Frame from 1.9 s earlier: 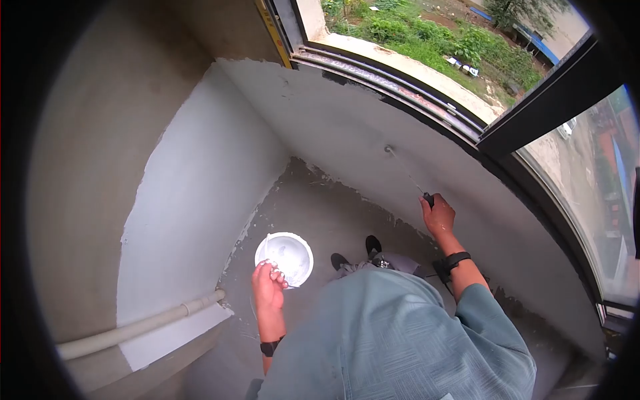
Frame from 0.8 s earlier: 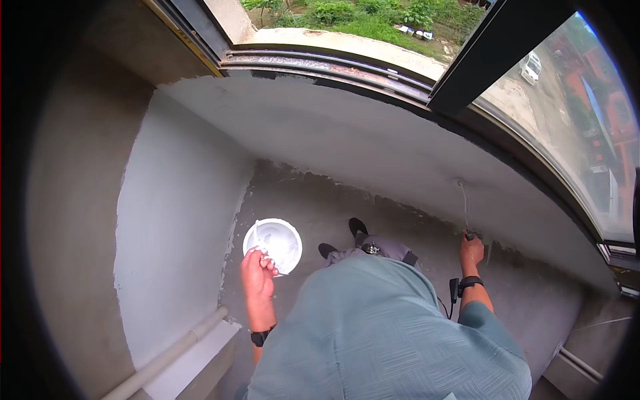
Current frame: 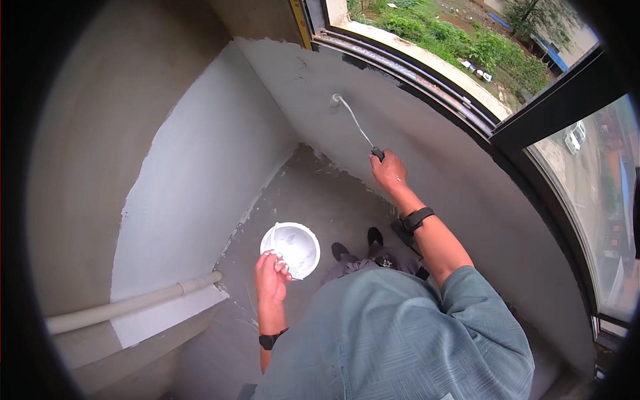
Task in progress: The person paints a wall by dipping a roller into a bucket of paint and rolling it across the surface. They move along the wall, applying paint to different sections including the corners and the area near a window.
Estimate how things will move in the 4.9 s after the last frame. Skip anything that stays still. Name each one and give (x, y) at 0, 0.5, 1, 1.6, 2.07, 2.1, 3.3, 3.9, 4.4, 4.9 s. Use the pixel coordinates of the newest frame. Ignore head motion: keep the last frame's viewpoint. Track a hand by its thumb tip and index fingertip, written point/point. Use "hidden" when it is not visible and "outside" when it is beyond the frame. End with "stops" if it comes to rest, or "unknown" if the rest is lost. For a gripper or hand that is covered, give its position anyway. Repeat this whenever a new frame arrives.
white paint bucket: (290, 251) (281, 242) (264, 239) (228, 245) (210, 256) (210, 257) (209, 245) (204, 249) (218, 230) (279, 205)
small paint roller with dark handle: (360, 129) (481, 227) (483, 232) (347, 114) (278, 82) (275, 79) (325, 97) (288, 76) (379, 133) (493, 233)
left hand: (274, 253)/(276, 256) (273, 243)/(273, 245) (257, 237)/(259, 241) (222, 247)/(227, 250) (210, 260)/(213, 260) (210, 262)/(213, 261) (207, 257)/(208, 257) (203, 259)/(203, 258) (214, 237)/(215, 239) (266, 206)/(268, 210)
right hand: (371, 155)/(382, 158) (478, 250)/(485, 259) (477, 255)/(484, 264) (347, 137)/(364, 145) (272, 93)/(283, 104) (269, 89)/(280, 101) (328, 116)/(346, 121) (293, 88)/(305, 93) (381, 153)/(397, 160) (491, 253)/(499, 261)

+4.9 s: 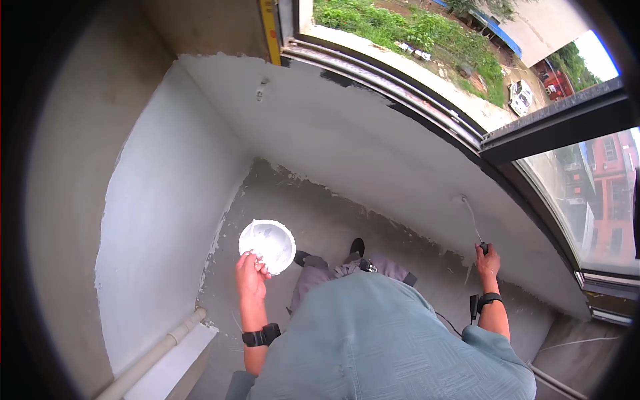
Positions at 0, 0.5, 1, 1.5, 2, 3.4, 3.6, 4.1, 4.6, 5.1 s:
white paint bucket: (267, 247) (312, 238) (319, 218) (372, 228) (392, 232) (387, 232) (385, 229) (382, 229) (400, 236) (430, 253)
small paint roller with dark handle: (475, 225) (417, 187) (454, 220) (513, 268) (518, 268) (510, 257) (499, 247) (494, 247) (492, 250) (526, 263)
left hand: (253, 252)/(256, 256) (293, 234)/(294, 236) (310, 210)/(311, 213) (362, 216)/(363, 219) (386, 218)/(386, 223) (381, 219)/(381, 224) (378, 218)/(379, 222) (376, 216)/(376, 221) (394, 225)/(395, 229) (430, 239)/(429, 243)
right hand: (476, 244)/(484, 248) (428, 209)/(434, 214) (460, 242)/(464, 250) (509, 286)/(508, 295) (502, 272)/(500, 279) (504, 248)/(500, 251) (490, 237)/(483, 240) (484, 240)/(481, 243) (489, 244)/(487, 247) (526, 261)/(518, 264)

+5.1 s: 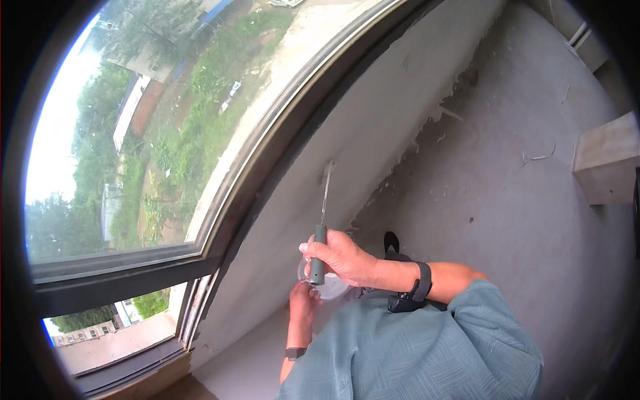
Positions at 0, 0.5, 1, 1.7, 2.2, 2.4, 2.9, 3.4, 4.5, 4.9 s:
white paint bucket: (326, 281) (326, 273) (319, 288) (300, 307) (303, 298) (307, 283) (343, 242) (369, 213) (439, 114) (443, 92)
small paint roller with dark handle: (323, 220) (375, 128) (308, 235) (280, 283) (303, 225) (328, 178) (404, 88) (442, 45) (457, 27) (463, 12)
left hand: (309, 283)/(313, 284) (313, 281)/(316, 283) (305, 288)/(308, 291) (294, 306)/(296, 310) (295, 300)/(297, 302) (300, 288)/(303, 289) (329, 248)/(332, 250) (355, 218)/(359, 222) (432, 114)/(434, 119) (437, 91)/(440, 96)
right hand: (305, 244)/(312, 251) (355, 153)/(361, 157) (296, 273)/(309, 267) (276, 316)/(289, 308) (288, 255)/(299, 253) (308, 210)/(319, 210) (388, 113)/(393, 118) (429, 60)/(430, 63) (449, 41)/(452, 44) (455, 23)/(456, 26)

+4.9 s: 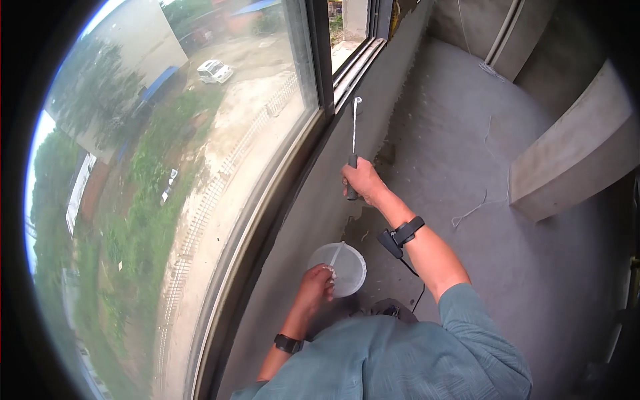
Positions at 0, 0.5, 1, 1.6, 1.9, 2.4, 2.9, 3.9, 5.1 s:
white paint bucket: (337, 270) (344, 254) (362, 216) (363, 224) (351, 239) (346, 246) (357, 217) (368, 208) (357, 243)
small paint roller with dark handle: (354, 148) (344, 184) (381, 103) (394, 110) (372, 127) (360, 176) (383, 104) (389, 91) (373, 145)
left hand: (330, 270)/(334, 277) (337, 254)/(340, 260) (356, 217)/(359, 223) (356, 226)/(360, 231) (344, 240)/(348, 245) (341, 245)/(343, 251) (350, 220)/(354, 225) (361, 210)/(364, 214) (348, 243)/(351, 246)
right hand: (344, 170)/(346, 174) (336, 215)/(340, 216) (375, 118)/(378, 124) (397, 115)/(388, 119) (375, 134)/(365, 145) (368, 185)/(358, 210) (388, 111)/(378, 125) (391, 97)/(383, 109) (379, 150)/(368, 164)

